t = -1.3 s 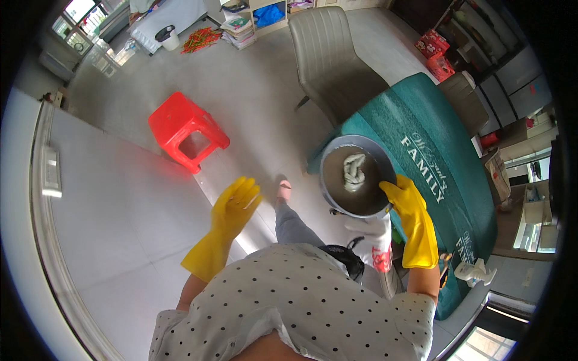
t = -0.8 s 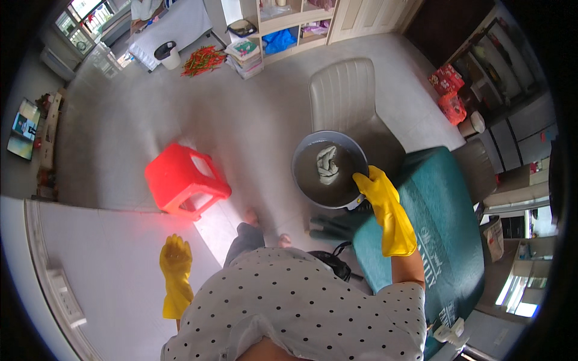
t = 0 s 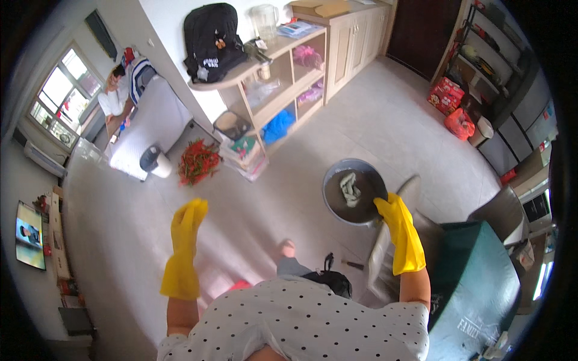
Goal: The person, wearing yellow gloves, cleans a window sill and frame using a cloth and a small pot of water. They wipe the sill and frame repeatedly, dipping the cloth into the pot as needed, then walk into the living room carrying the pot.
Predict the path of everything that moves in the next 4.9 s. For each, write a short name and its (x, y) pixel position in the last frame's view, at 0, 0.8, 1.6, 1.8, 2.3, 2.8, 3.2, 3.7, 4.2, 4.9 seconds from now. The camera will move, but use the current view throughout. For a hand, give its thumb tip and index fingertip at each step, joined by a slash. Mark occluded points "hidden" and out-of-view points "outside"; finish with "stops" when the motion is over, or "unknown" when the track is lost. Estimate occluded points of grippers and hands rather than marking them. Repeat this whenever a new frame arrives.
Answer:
small gray pot with cloth: (354, 191) (377, 113) (438, 104) (457, 108) (487, 119) (502, 132) (519, 153) (533, 173) (543, 197) (548, 226)
left hand: (189, 208)/(192, 203) (288, 94)/(293, 104) (429, 96)/(431, 101) (450, 98)/(452, 106) (482, 110)/(482, 119) (501, 128)/(499, 135) (518, 146)/(516, 152) (532, 167)/(531, 172) (543, 191)/(541, 194) (549, 221)/(547, 223)
right hand: (377, 198)/(377, 199) (392, 119)/(394, 130) (466, 106)/(465, 110) (495, 126)/(494, 126) (523, 177)/(523, 175) (534, 178)/(534, 173) (536, 202)/(535, 200) (547, 211)/(545, 208) (550, 224)/(549, 223) unknown

